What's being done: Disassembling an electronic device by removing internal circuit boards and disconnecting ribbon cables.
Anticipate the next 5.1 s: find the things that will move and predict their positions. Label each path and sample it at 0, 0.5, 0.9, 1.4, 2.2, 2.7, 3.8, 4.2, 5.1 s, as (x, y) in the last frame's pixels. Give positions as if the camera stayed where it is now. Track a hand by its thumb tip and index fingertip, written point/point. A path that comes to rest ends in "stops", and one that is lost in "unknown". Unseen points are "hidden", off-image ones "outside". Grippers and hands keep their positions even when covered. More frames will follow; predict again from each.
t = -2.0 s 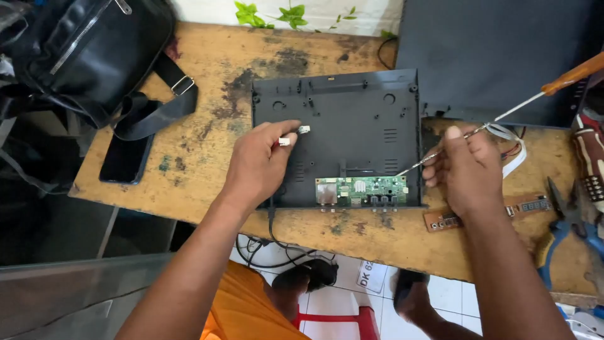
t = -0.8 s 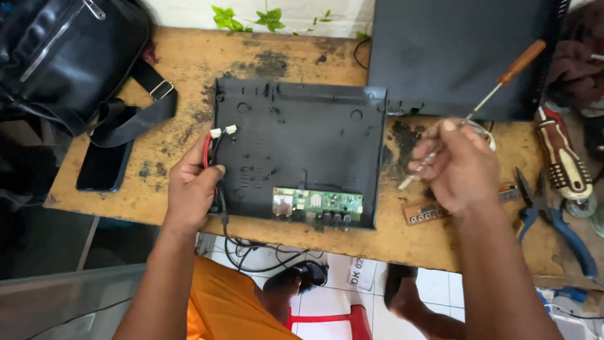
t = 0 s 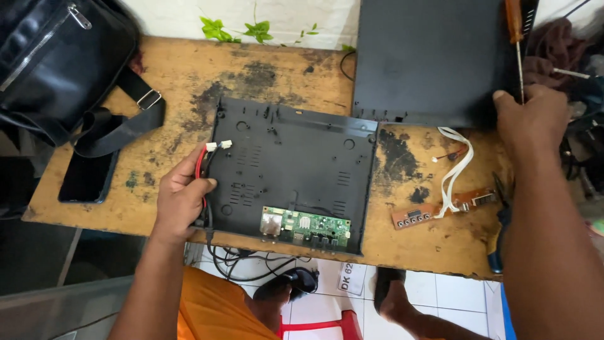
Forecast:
orange-handled screwdriver: (520, 68) (523, 59) (548, 45) (476, 43) (436, 56) (425, 84) hidden hidden (506, 92)
black top cover with USB hub: (434, 59) (433, 56) (441, 51) (384, 38) (360, 34) (365, 59) (337, 152) (330, 170) (296, 81)
black chassis with green circuit board: (291, 176) (288, 176) (290, 178) (297, 179) (322, 185) stops
left hand: (212, 180)/(205, 144) (209, 181)/(201, 145) (210, 183)/(203, 144) (218, 186)/(213, 147) (255, 181)/(240, 157) (231, 102)/(221, 94) (220, 141)/(236, 110) (230, 169)/(241, 129) (209, 139)/(188, 79)
right hand: (497, 94)/(511, 109) (515, 84)/(524, 102) (534, 73)/(551, 104) (467, 73)/(469, 91) (427, 85)/(439, 77) (421, 96)/(442, 80) (416, 114)/(417, 119) (438, 181)/(412, 131) (491, 125)/(484, 113)

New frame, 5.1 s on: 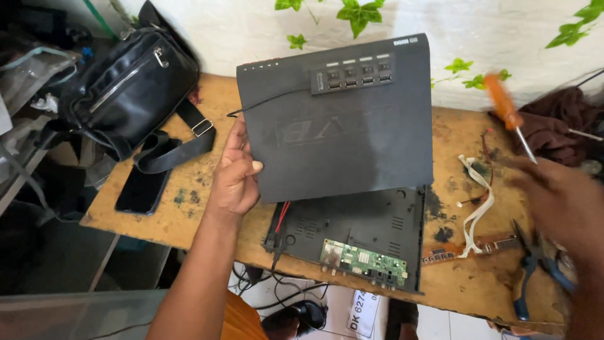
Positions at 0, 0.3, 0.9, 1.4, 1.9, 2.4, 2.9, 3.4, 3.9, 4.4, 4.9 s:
orange-handled screwdriver: (527, 147) (472, 116) (494, 118) (482, 52) (496, 51) (480, 79) (470, 94) (477, 118) (499, 118) (498, 127) (516, 155)
black top cover with USB hub: (338, 123) (362, 124) (382, 110) (390, 101) (398, 103) (387, 107) (385, 121) (388, 120) (388, 119) (385, 129) (387, 120)
left hand: (260, 167)/(248, 115) (280, 160)/(270, 107) (288, 142)/(290, 94) (318, 119)/(308, 80) (318, 120)/(309, 84) (317, 117)/(303, 84) (322, 123)/(307, 102) (323, 128)/(309, 109) (320, 126)/(311, 104) (317, 125)/(305, 97) (304, 135)/(306, 96)
right hand: (513, 176)/(506, 164) (448, 144)/(450, 131) (461, 136)/(477, 152) (452, 127)/(450, 114) (460, 132)/(461, 120) (444, 143)/(456, 130) (450, 148)/(466, 132) (445, 136)/(444, 152) (441, 135)/(449, 147) (427, 145)/(438, 146) (422, 165)/(444, 142)

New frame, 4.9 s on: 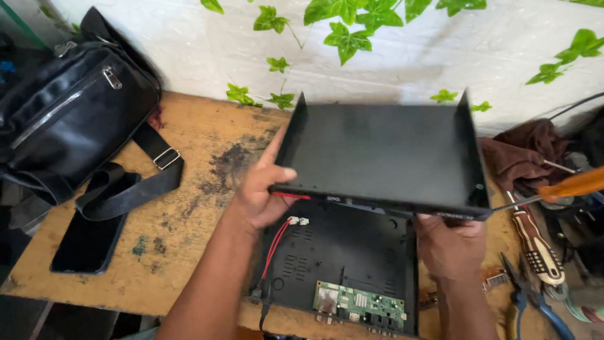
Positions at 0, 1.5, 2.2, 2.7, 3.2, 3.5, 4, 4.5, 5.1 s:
orange-handled screwdriver: (517, 203) (519, 169) (508, 156) (469, 113) (463, 87) (464, 90) (461, 93) (460, 93) (471, 110)
black top cover with USB hub: (382, 159) (395, 170) (383, 147) (366, 130) (364, 126) stops
left hand: (292, 176)/(290, 128) (295, 196)/(283, 115) (288, 155)/(281, 135) (282, 137)/(275, 110) (283, 132)/(277, 106) (290, 134)/(274, 101) (299, 140)/(280, 101) (306, 142)/(280, 97) (302, 144)/(281, 102)
right hand: (420, 208)/(439, 181) (449, 197)/(461, 191) (452, 171)/(453, 181) (440, 139)/(435, 137) (436, 116)/(456, 148) (439, 117)/(436, 133) (428, 123)/(435, 123) (425, 124)/(432, 122) (432, 139)/(446, 136)

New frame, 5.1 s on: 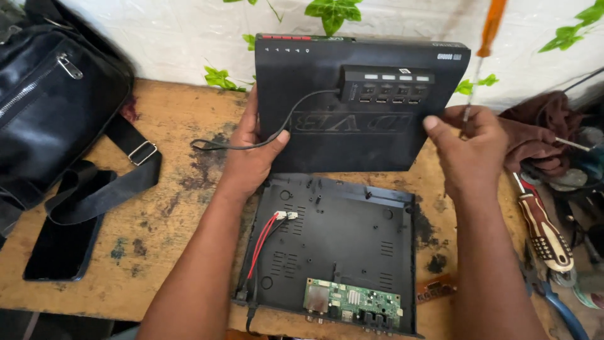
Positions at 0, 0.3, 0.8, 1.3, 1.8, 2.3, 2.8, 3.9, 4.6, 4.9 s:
orange-handled screwdriver: (475, 85) (458, 92) (455, 97) (451, 157) (413, 181) (497, 170) (474, 170) (514, 219) (502, 215) (502, 215)
left hand: (285, 132)/(259, 84) (280, 125)/(262, 88) (278, 124)/(263, 91) (288, 132)/(275, 95) (286, 134)/(281, 105) (287, 134)/(278, 100) (291, 135)/(276, 98) (289, 136)/(273, 100) (291, 136)/(285, 105) (290, 137)/(277, 101)
right hand: (430, 119)/(447, 115) (425, 126)/(440, 125) (427, 121)/(441, 126) (439, 193)/(448, 200) (407, 212)/(427, 213) (488, 200)/(490, 197) (468, 203)/(467, 201) (533, 260)/(524, 229) (508, 262)/(483, 237) (468, 289)/(453, 267)

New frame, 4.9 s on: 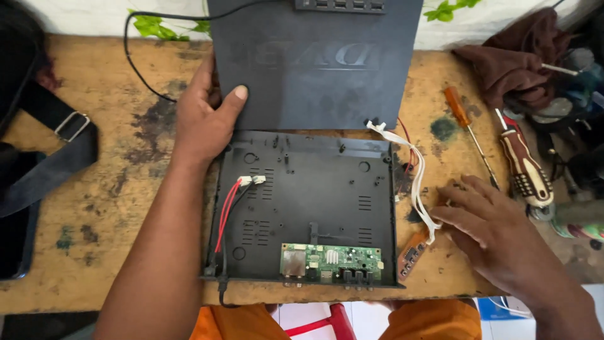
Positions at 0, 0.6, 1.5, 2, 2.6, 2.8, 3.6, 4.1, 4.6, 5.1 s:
orange circuit board with white ribbon cables: (420, 244) (432, 201) (410, 184) (413, 182) (360, 169) (349, 172) (333, 202) (319, 202) (309, 201) (305, 203)
thin red and black wire: (411, 149) (411, 149) (411, 149) (411, 149) (411, 149) (411, 149) (411, 149) (372, 163) (377, 155) (392, 151)
left hand: (241, 87)/(221, 43) (241, 86)/(224, 43) (243, 86)/(224, 43) (243, 92)/(211, 42) (296, 168)/(301, 140) (299, 174)/(308, 159) (282, 174)/(296, 174) (278, 169)/(290, 169) (269, 161)/(284, 168) (266, 159)/(285, 168)
right hand: (448, 233)/(433, 213) (454, 216)/(444, 197) (432, 197)/(435, 169) (430, 200)/(424, 177) (374, 189)/(373, 162) (364, 193)/(362, 165) (391, 149)/(382, 132) (385, 155)/(374, 143) (380, 151)/(374, 147) (419, 144)/(395, 132)

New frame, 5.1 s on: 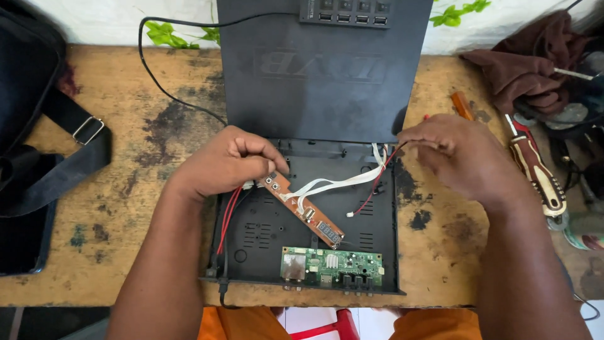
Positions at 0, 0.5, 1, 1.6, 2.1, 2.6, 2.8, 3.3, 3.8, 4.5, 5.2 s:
black top cover with USB hub: (321, 61) (321, 61) (321, 61) (320, 60) (311, 54) (297, 52) (299, 54) (315, 58) (311, 64) stops
thin red and black wire: (389, 159) (384, 171) (391, 165) (391, 165) (391, 165) (391, 165) (391, 165) (391, 165) (391, 165) (391, 165) (369, 177)
left hand: (268, 165)/(286, 173) (264, 166)/(285, 172) (264, 166)/(284, 173) (269, 168)/(292, 168) (270, 170)/(290, 170) (267, 168)/(287, 174) (267, 169)/(287, 174) (269, 170)/(287, 170) (270, 168)/(288, 166) (272, 156)/(288, 158) (268, 161)/(285, 157)
right hand: (423, 151)/(398, 138) (422, 178)/(411, 181) (411, 155)/(394, 145) (393, 110)/(410, 90) (383, 100)/(394, 74) (384, 91)/(394, 69) (380, 92)/(388, 67) (385, 105)/(392, 79) (386, 109)/(393, 85) (374, 209)/(363, 195) (386, 174)/(379, 154)

